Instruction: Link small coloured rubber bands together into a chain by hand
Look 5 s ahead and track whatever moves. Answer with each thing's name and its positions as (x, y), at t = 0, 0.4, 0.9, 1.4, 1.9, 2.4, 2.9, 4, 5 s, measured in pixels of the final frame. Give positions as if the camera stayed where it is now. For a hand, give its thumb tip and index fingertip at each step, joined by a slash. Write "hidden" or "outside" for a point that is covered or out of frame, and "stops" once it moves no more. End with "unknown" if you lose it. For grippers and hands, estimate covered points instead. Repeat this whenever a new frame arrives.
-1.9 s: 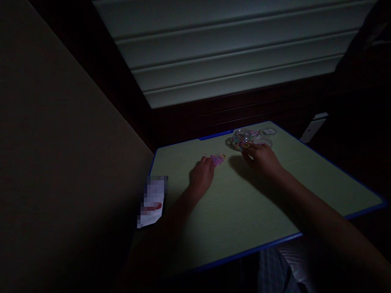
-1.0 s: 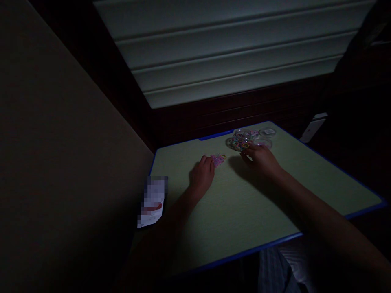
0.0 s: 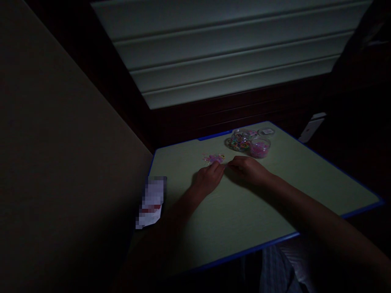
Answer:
small pink rubber band: (226, 164) (250, 145) (264, 141) hidden hidden hidden hidden hidden hidden
small pink rubber band: hidden hidden hidden hidden hidden hidden hidden (226, 165) (257, 142)
left hand: (222, 171)/(223, 169) (221, 170)/(221, 170) (219, 167)/(219, 166) (211, 163)/(213, 163) (214, 166)/(213, 164) (214, 165)/(214, 164) (216, 166)/(217, 165) (222, 172)/(222, 171) (219, 169)/(219, 169)
right hand: (231, 167)/(228, 169) (252, 146)/(250, 147) (266, 142)/(266, 144) (246, 152)/(243, 151) (243, 155)/(243, 158) (241, 156)/(241, 160) (237, 162)/(235, 163) (231, 170)/(229, 170) (258, 144)/(255, 141)

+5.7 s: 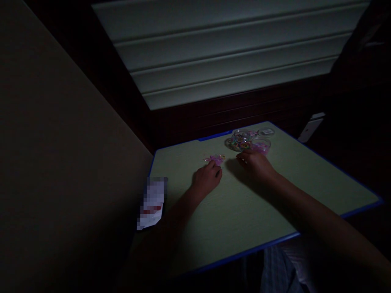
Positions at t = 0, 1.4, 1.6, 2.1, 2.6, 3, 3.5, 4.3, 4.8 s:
small pink rubber band: hidden (231, 169) (231, 168) (258, 143) (256, 143) hidden hidden hidden hidden
left hand: (221, 171)/(220, 171) (225, 176)/(230, 172) (224, 173)/(226, 169) (219, 167)/(220, 167) (219, 172)/(217, 173) (219, 171)/(218, 172) (222, 171)/(222, 169) (214, 166)/(215, 165) (215, 166)/(216, 166)
right hand: (239, 159)/(238, 162) (230, 172)/(227, 173) (231, 169)/(229, 169) (259, 145)/(259, 147) (258, 144)/(257, 142) (245, 154)/(241, 153) (234, 167)/(230, 168) (269, 143)/(268, 145) (262, 144)/(261, 145)

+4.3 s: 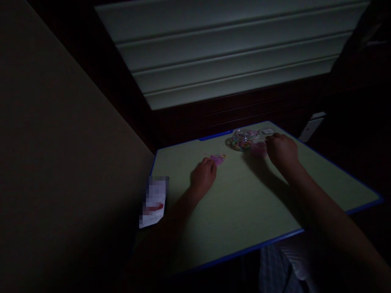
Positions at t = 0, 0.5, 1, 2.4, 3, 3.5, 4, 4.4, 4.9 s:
small pink rubber band: hidden hidden hidden hidden hidden hidden (227, 165) (229, 163) (265, 142)
left hand: (215, 165)/(215, 164) (216, 166)/(217, 165) (217, 164)/(218, 163) (217, 164)/(218, 163) (217, 172)/(215, 172) (218, 172)/(217, 174) (225, 169)/(225, 168) (226, 169)/(226, 169) (215, 164)/(217, 164)
right hand: (269, 142)/(268, 144) (262, 143)/(262, 144) (239, 157)/(235, 155) (265, 142)/(265, 145) (265, 142)/(264, 143) (248, 150)/(244, 150) (231, 167)/(228, 166) (233, 165)/(230, 166) (268, 141)/(265, 142)

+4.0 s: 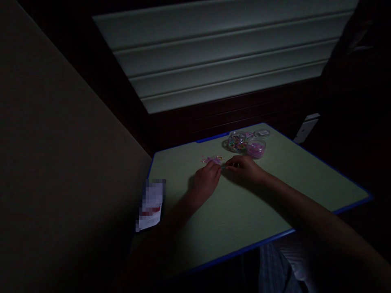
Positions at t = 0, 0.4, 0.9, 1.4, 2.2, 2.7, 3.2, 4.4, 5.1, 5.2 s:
small pink rubber band: (224, 167) (225, 165) (260, 143) hidden hidden hidden hidden hidden hidden hidden
left hand: (221, 170)/(221, 170) (222, 171)/(223, 171) (212, 166)/(214, 166) (205, 165)/(207, 164) (207, 165)/(208, 165) (214, 168)/(216, 164) (215, 171)/(219, 167) (207, 166)/(207, 166) (209, 164)/(209, 163) (212, 166)/(213, 164)
right hand: (227, 168)/(225, 168) (229, 166)/(226, 167) (263, 142)/(260, 144) (254, 145)/(251, 145) (249, 148)/(246, 149) (230, 164)/(225, 158) (229, 167)/(226, 167) (249, 147)/(247, 145) (238, 156)/(235, 154) (233, 161)/(230, 158)

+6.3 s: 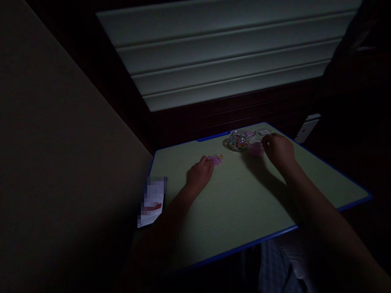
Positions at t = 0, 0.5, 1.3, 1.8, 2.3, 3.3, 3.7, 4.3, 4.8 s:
small pink rubber band: hidden hidden hidden (224, 163) (253, 143) (258, 141) hidden hidden hidden
right hand: (265, 141)/(263, 143) (262, 141)/(262, 140) (240, 154)/(237, 153) (230, 165)/(226, 165) (256, 145)/(255, 146) (260, 143)/(260, 145) (244, 151)/(241, 150) (226, 167)/(222, 165) (228, 165)/(224, 165)

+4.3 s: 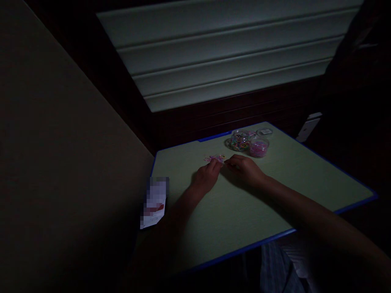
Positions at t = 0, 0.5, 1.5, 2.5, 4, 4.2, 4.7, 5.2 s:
small pink rubber band: (223, 163) (225, 161) (262, 142) hidden hidden hidden hidden hidden
left hand: (218, 169)/(220, 165) (219, 169)/(220, 165) (221, 171)/(223, 171) (219, 170)/(221, 168) (213, 165)/(213, 163) stops
right hand: (228, 167)/(223, 165) (230, 165)/(226, 165) (265, 141)/(263, 143) (230, 167)/(228, 166) (251, 146)/(248, 144) (238, 160)/(238, 162) stops

